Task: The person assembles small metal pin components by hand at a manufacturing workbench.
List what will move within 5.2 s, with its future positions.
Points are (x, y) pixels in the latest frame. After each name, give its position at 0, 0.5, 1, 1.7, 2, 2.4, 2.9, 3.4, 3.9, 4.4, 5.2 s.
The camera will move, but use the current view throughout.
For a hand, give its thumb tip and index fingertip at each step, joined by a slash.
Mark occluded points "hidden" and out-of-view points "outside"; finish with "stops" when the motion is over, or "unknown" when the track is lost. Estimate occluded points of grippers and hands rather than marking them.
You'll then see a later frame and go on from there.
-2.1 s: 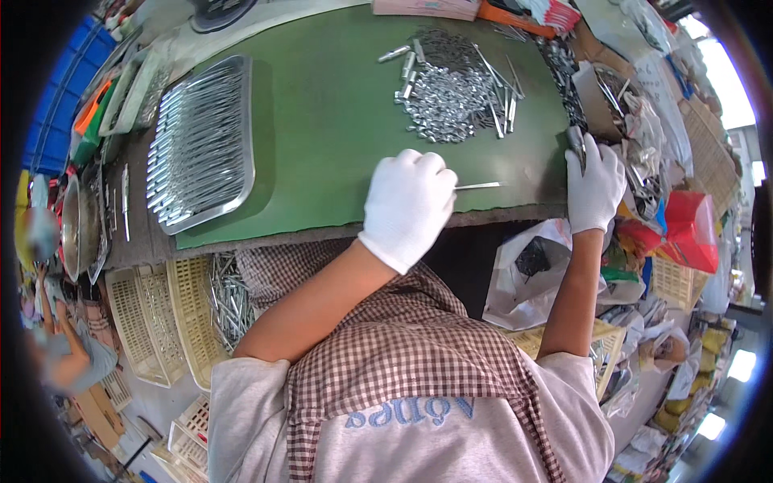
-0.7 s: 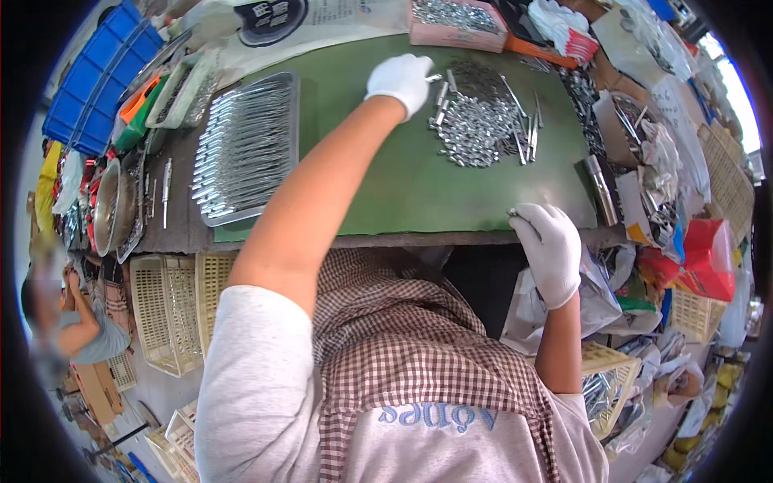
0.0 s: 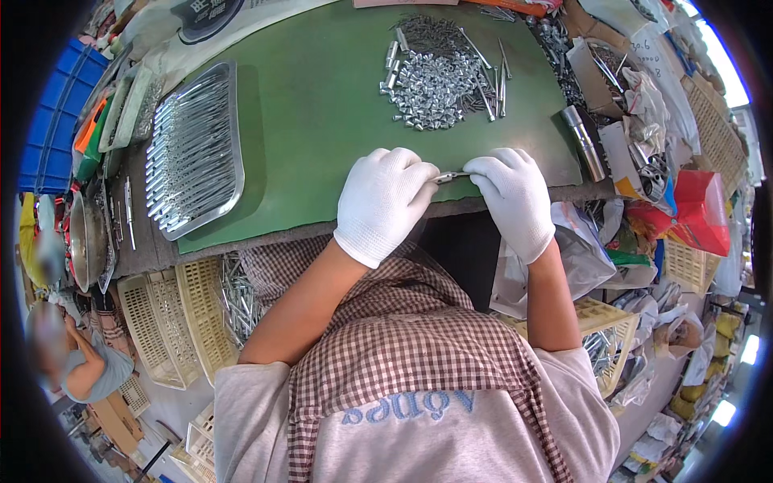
small steel hammer: (583, 142) (583, 142) (583, 142) (583, 142) (583, 136) (474, 194) (485, 186) (586, 133) stops
thin metal pin: (461, 175) (462, 173) (471, 171) (477, 169) (480, 169) (485, 165) (460, 172) (482, 171) (468, 171) hidden hidden
thin metal pin: (504, 58) (504, 58) (504, 58) (504, 58) (504, 58) (504, 58) (504, 58) (504, 58) (499, 46) (525, 123) (547, 107)
left hand: (430, 186)/(431, 176) (428, 187)/(429, 178) (431, 186)/(431, 178) (429, 186)/(428, 177) (432, 186)/(433, 178) (430, 185)/(430, 177) (432, 185)/(430, 177) (431, 184)/(431, 176) (442, 182)/(440, 175) (171, 113)/(172, 108) (394, 75)/(386, 69)
right hand: (478, 178)/(472, 171) (478, 159)/(476, 152) (484, 111)/(479, 110) (452, 181)/(441, 166) (579, 145)/(592, 114) (485, 220)/(491, 166) (479, 219)/(503, 161) (576, 139)/(593, 123) (504, 59)/(520, 62) (548, 134)/(546, 121) (546, 138)/(542, 117)

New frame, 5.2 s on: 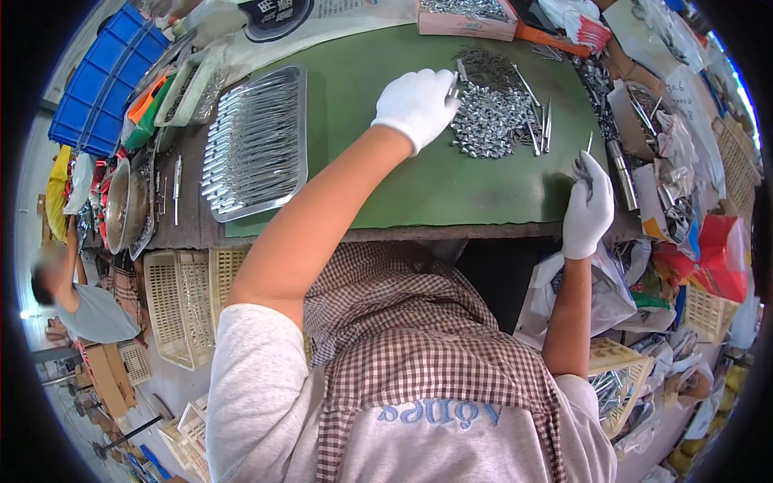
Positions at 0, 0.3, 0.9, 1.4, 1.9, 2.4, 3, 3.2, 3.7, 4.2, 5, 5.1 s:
small steel hammer: (622, 174) (622, 174) (622, 174) (622, 174) (622, 174) (622, 174) (622, 174) (623, 168) (533, 217) (509, 224) (523, 215) (578, 196)
short metal sleeve: (458, 97) (459, 96) (480, 196) (487, 204) stops
thin metal pin: (588, 147) (587, 186) (516, 195) (505, 202) (515, 199) (503, 200) (503, 199) (523, 197) (505, 199) (524, 193) (522, 187) (516, 190)
left hand: (455, 103)/(447, 96) (457, 102)/(444, 86) (467, 199)/(469, 191) (476, 213)/(476, 204) (473, 212)/(478, 203) (475, 211)/(479, 204) (474, 212)/(475, 201) (479, 211)/(481, 201) stops
right hand: (585, 177)/(583, 157) (579, 174)/(581, 160) (529, 201)/(523, 188) (517, 206)/(514, 200) (530, 175)/(531, 168) (516, 189)/(508, 181) (531, 196)/(531, 168) (619, 176)/(628, 150) (513, 248)/(522, 199) (517, 251)/(537, 199) (518, 240)/(546, 196) (560, 220)/(588, 188)

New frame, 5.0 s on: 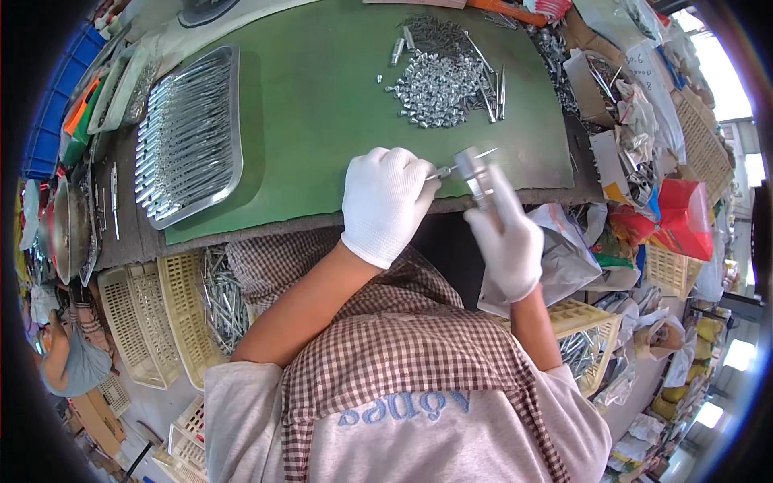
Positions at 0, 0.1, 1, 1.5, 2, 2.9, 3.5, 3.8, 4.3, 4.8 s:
small steel hammer: (479, 185) (538, 163) (581, 144) (581, 144) (581, 144) (581, 144) (581, 144) (581, 144) (581, 144) (549, 147)
short metal sleeve: (396, 51) (396, 51) (396, 51) (396, 51) (397, 44) (442, 174) stops
thin metal pin: (502, 93) (502, 93) (500, 91) (493, 120) (480, 167) (463, 168) (477, 162) (466, 163) (471, 163) (475, 162)
left hand: (430, 183)/(428, 175) (432, 185)/(431, 174) (155, 107)/(155, 101) (215, 75)/(222, 65) (393, 49)/(385, 38) (426, 182)/(432, 171) stops
right hand: (475, 212)/(502, 164) (518, 187)/(547, 153) (518, 104)/(525, 104) (547, 132)/(547, 123) (481, 176)/(477, 163) (475, 172)/(468, 164) (484, 110)/(483, 109) (471, 162)/(461, 150) (457, 177)/(456, 161) (534, 175)/(558, 133)

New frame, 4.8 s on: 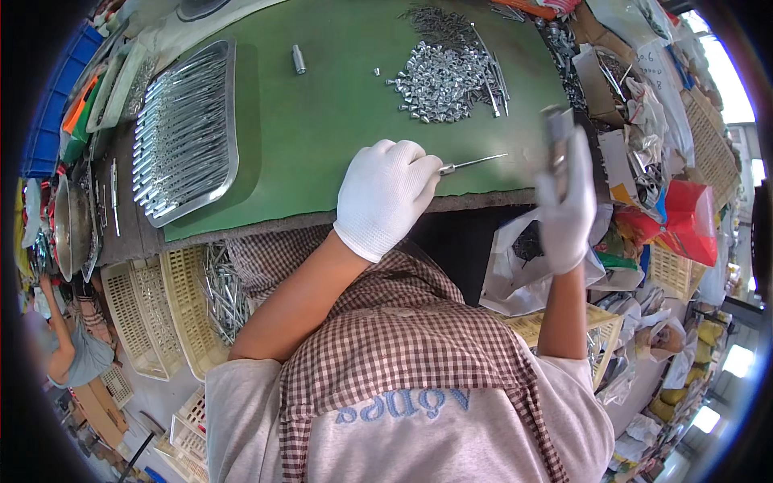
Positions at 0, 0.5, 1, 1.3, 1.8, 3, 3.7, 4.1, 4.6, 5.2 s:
small steel hammer: (558, 147) (491, 191) (597, 146) (598, 154) stops
thin metal pin: (481, 161) (490, 163) (485, 163) (440, 137) hidden hidden hidden hidden hidden hidden
short metal sleeve: (298, 59) (298, 59) (298, 59) (298, 59) (298, 59) (431, 166) (439, 172) stops
thin metal pin: (501, 77) (501, 77) (501, 77) (503, 75) (505, 73) (465, 172) (459, 168) (476, 163) (470, 164) hidden
left hand: (431, 177)/(436, 166) (433, 178)/(437, 168) (448, 179)/(451, 166) (383, 148)/(381, 139) (165, 89)/(168, 83) (423, 173)/(424, 161) (425, 182)/(428, 170) stops
right hand: (542, 175)/(568, 133) (470, 226)/(491, 170) (586, 151)/(599, 136) (526, 99)/(531, 95) (523, 88)/(529, 89) (480, 178)/(469, 166) (468, 174)/(462, 165) (493, 99)/(489, 95) (479, 124)/(472, 115) (456, 178)/(456, 166)

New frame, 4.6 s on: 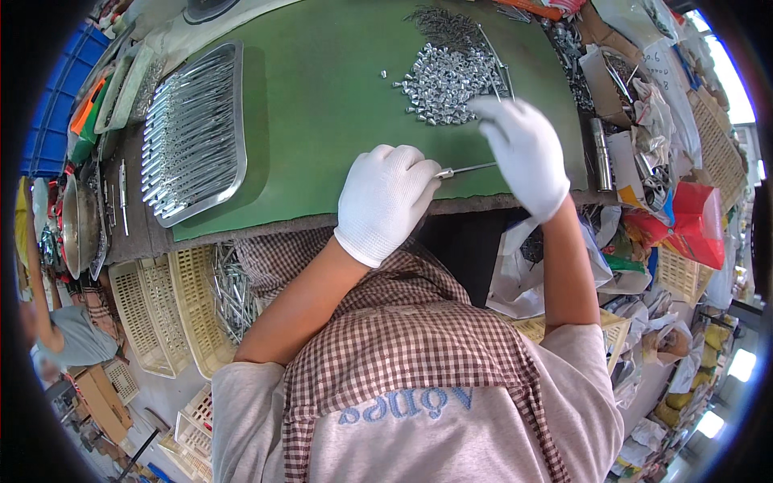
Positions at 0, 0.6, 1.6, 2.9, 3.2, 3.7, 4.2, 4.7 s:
small steel hammer: (600, 155) (600, 155) (501, 195) (604, 153) stops
thin metal pin: (502, 100) (502, 100) (502, 100) (502, 100) (502, 100) (521, 104) (525, 88) (525, 88)
left hand: (431, 183)/(434, 172) (433, 183)/(436, 171) (434, 184)/(435, 173) (169, 85)/(176, 80) (204, 123)/(218, 95) (317, 274)/(320, 256) (294, 269)/(290, 263) (185, 198)/(179, 183)
right hand: (485, 126)/(477, 117) (461, 180)/(461, 169) (480, 228)/(502, 172) (533, 147)/(530, 132) (517, 126)/(524, 124) (522, 98)/(529, 102) (431, 254)/(431, 244) (290, 170)/(283, 125)

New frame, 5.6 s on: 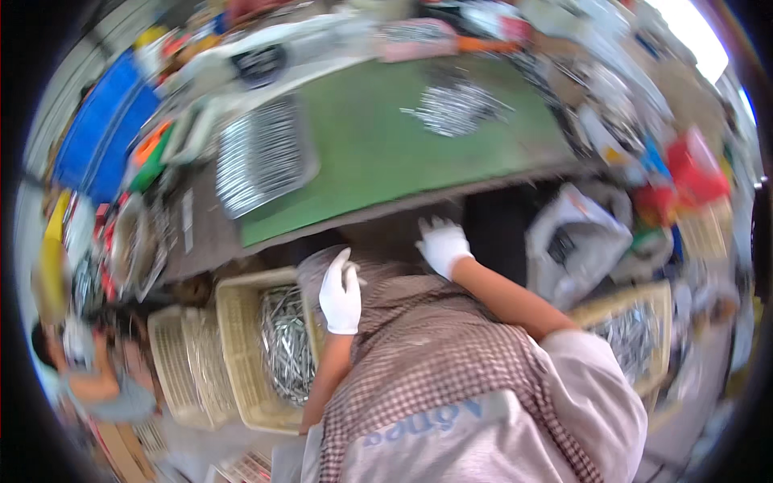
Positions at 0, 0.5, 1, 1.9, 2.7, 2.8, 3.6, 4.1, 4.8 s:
bunch of metal rods: hidden hidden hidden (661, 331) (494, 264) (499, 272) (518, 283) (464, 218) (463, 237)
small handful of metal rods: hidden hidden hidden hidden (605, 327) (610, 326) (564, 274) hidden hidden
left hand: (345, 270)/(342, 253) (404, 260)/(404, 237) (414, 259)/(422, 245) (519, 265)/(534, 256) (499, 248)/(507, 241) (505, 258)/(513, 252) (518, 248)/(531, 257) (454, 188)/(455, 188) (439, 200)/(454, 197)
right hand: (415, 246)/(416, 235) (526, 240)/(527, 235) (609, 303)/(619, 311) (646, 336)/(656, 323) (608, 329)/(608, 333) (612, 325)/(609, 326) (583, 269)/(568, 246) (491, 233)/(482, 206) (492, 198)/(486, 169)

